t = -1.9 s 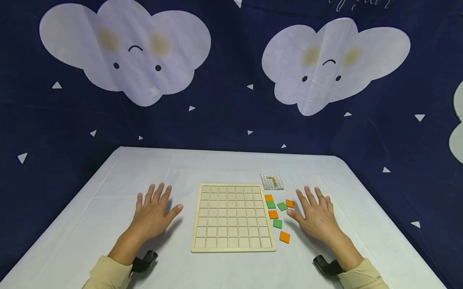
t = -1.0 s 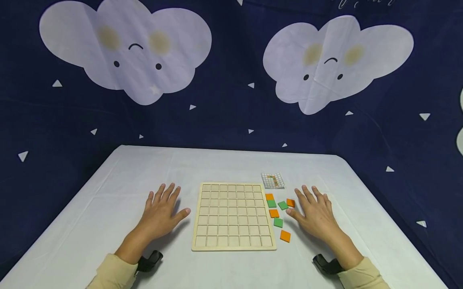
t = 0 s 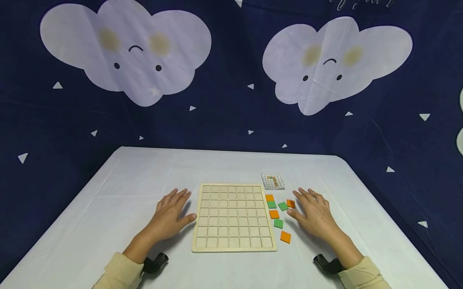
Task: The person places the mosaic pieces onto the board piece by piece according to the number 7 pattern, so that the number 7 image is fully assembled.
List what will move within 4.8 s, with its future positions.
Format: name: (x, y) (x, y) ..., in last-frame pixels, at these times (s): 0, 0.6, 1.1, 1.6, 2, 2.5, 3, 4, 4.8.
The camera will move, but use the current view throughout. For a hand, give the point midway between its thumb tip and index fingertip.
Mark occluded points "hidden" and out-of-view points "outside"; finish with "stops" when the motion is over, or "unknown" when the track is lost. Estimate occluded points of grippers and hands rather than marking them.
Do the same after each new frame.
left hand: (193, 204) (196, 206) (199, 208) (201, 208) stops

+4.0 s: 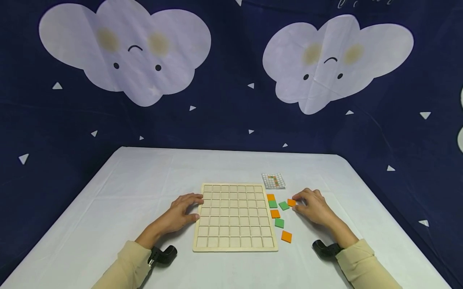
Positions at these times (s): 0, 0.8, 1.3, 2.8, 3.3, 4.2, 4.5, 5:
orange square mosaic tile: (292, 203) (292, 203) (292, 203) (272, 197) (261, 197) (245, 195) (240, 194) (234, 194)
right hand: (295, 204) (296, 204) (296, 203) (276, 199) (264, 199) (248, 196) (243, 196) (237, 195)

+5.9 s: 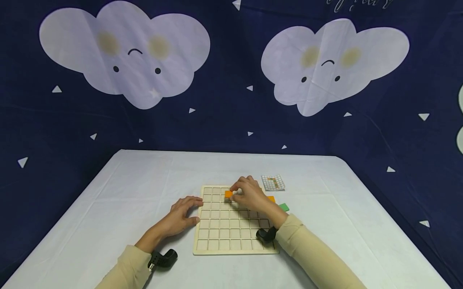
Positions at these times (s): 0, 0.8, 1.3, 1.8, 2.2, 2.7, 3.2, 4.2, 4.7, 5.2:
right hand: (231, 195) (227, 195) (227, 197) (227, 199) (226, 199) (226, 197) (229, 193) (250, 193) (261, 195) (276, 198)

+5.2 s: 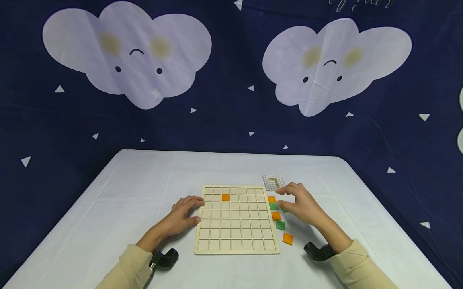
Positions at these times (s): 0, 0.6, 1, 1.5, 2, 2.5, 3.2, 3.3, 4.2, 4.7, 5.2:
green square mosaic tile: (284, 210) (284, 210) (284, 210) (284, 210) (284, 210) (285, 208) (286, 208) (286, 208) (279, 204) (271, 201) (263, 200)
right hand: (277, 199) (285, 201) (286, 203) (285, 207) (285, 209) (287, 210) (289, 210) (289, 210) (283, 205) (274, 203) (266, 202)

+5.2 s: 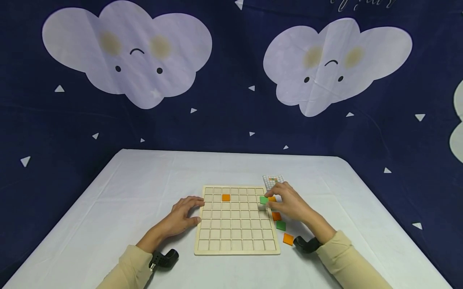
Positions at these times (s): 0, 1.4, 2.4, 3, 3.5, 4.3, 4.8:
green square mosaic tile: (264, 200) (247, 198) (239, 196) (236, 194) (235, 195) stops
right hand: (267, 202) (249, 199) (241, 196) (239, 195) (237, 196) stops

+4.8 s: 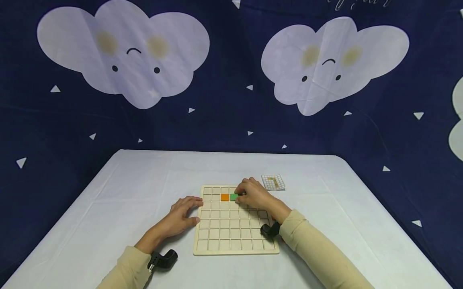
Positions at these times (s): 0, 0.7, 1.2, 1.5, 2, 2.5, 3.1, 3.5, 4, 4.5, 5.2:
right hand: (236, 199) (234, 200) (234, 197) (235, 196) (239, 194) (247, 194) (262, 197) (270, 203) (280, 214) (284, 225) (288, 235)

